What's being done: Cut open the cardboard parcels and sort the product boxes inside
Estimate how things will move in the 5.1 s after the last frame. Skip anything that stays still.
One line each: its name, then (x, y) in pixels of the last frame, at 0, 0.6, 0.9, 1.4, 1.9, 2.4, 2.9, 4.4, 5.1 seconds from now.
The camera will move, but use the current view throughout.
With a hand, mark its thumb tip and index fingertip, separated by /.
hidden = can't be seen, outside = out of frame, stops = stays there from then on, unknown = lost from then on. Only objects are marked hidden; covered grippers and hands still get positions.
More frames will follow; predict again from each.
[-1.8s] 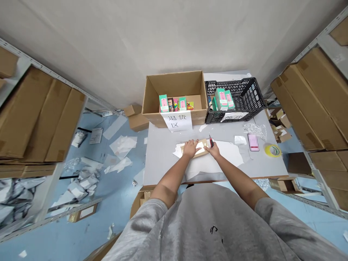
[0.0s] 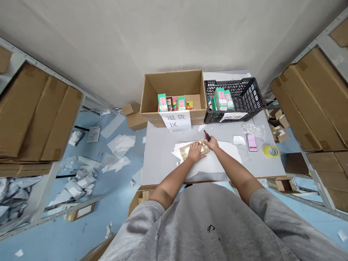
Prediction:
red and black utility knife: (208, 137) (213, 143) (213, 150) (212, 151) (217, 146) (211, 144) (213, 147) (215, 148) (217, 150)
left hand: (206, 155)/(203, 145) (208, 151)/(203, 144) (209, 152)/(205, 145) (208, 153)/(206, 148) (203, 155)/(198, 142) (194, 159)/(192, 142) (185, 148)/(180, 147) (186, 153)/(183, 143) (190, 155)/(194, 149)
right hand: (202, 142)/(206, 139) (210, 141)/(211, 139) (211, 150)/(209, 144) (210, 150)/(209, 145) (217, 149)/(216, 142) (210, 146)/(208, 142) (202, 145)/(204, 144) (201, 154)/(208, 141) (201, 159)/(207, 141)

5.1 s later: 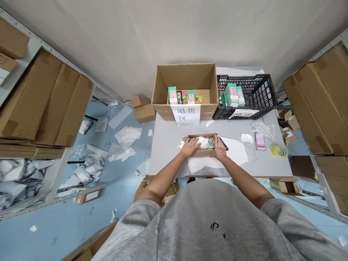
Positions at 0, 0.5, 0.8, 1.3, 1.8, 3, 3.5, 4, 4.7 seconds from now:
left hand: (198, 149)/(201, 143) (199, 145)/(202, 139) (200, 142)/(201, 141) (199, 143)/(199, 142) (198, 148)/(200, 142) (198, 143)/(201, 139) (194, 146)/(196, 143) (195, 146)/(195, 142) (199, 146)/(198, 135)
right hand: (207, 153)/(214, 136) (206, 152)/(209, 133) (208, 152)/(204, 134) (209, 153)/(203, 139) (208, 154)/(204, 139) (208, 152)/(203, 139) (203, 150)/(203, 139) (203, 151)/(203, 138) (202, 149)/(202, 136)

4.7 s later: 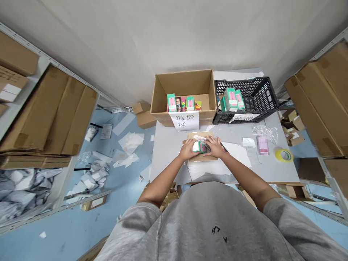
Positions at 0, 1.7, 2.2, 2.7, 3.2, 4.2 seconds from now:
green and pink product box: (200, 146) (208, 138) (207, 139) (203, 138) stops
left hand: (199, 152)/(199, 141) (197, 142)/(199, 142) (206, 137)/(201, 129) (201, 136)/(199, 131) (198, 130)/(194, 124) (206, 130)/(201, 122)
right hand: (203, 154)/(203, 141) (207, 136)/(218, 122) (209, 133)/(212, 121) (207, 137)/(206, 126) stops

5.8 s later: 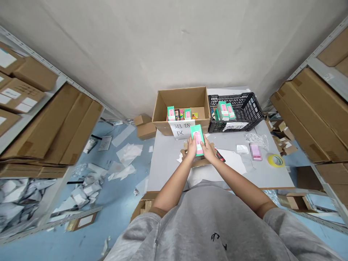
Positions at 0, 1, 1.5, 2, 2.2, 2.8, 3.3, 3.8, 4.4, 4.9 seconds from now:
small cardboard parcel with plastic padding: (199, 157) (199, 157) (199, 157) (199, 157) (199, 157) (200, 156) (212, 155) (306, 129) hidden hidden
green and pink product box: (197, 140) (190, 120) (185, 107) (186, 112) (188, 112) (188, 112) (188, 112) (188, 112) (188, 112) hidden
left hand: (195, 134)/(196, 133) (189, 123)/(184, 117) (184, 104)/(184, 104) (187, 105)/(186, 106) (177, 118)/(178, 117) (189, 158)/(185, 154) (198, 155)/(197, 147) (282, 123)/(277, 110) (176, 176)/(173, 170) outside
right hand: (200, 141)/(201, 133) (195, 122)/(195, 113) (183, 105)/(187, 101) (183, 113)/(186, 111) (199, 116)/(197, 116) (210, 156)/(215, 146) (223, 156)/(227, 154) (303, 154)/(316, 150) (194, 162)/(189, 158) (154, 226)/(148, 224)

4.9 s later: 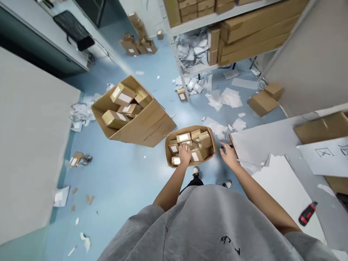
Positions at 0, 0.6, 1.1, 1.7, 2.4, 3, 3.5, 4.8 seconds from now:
narrow taped parcel with white label: (184, 137) (184, 137) (184, 139) (183, 148) (183, 145) (181, 146) (183, 145) (178, 145)
larger taped parcel with white label: (199, 154) (199, 154) (199, 154) (199, 154) (198, 154) (196, 150) hidden (187, 140)
left hand: (188, 148)/(188, 143) (179, 142)/(176, 141) (184, 144)/(176, 139) (183, 151)/(176, 148) (187, 152)/(178, 149) (186, 151)/(176, 149) (188, 150)/(178, 148) (183, 161)/(181, 156)
right hand: (221, 150)/(218, 144) (189, 140)/(190, 136) unknown

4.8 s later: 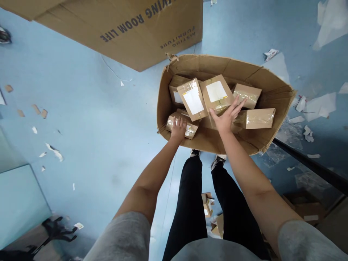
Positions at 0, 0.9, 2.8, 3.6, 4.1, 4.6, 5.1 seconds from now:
narrow taped parcel with white label: (192, 99) (192, 99) hidden outside outside outside outside
larger taped parcel with white label: (217, 96) (231, 92) hidden outside outside outside outside
small taped parcel with white label: (182, 125) (180, 110) hidden outside outside outside outside
left hand: (189, 132)/(188, 120) (187, 112)/(173, 109) unknown
right hand: (209, 111)/(231, 96) (231, 86)/(247, 79) unknown

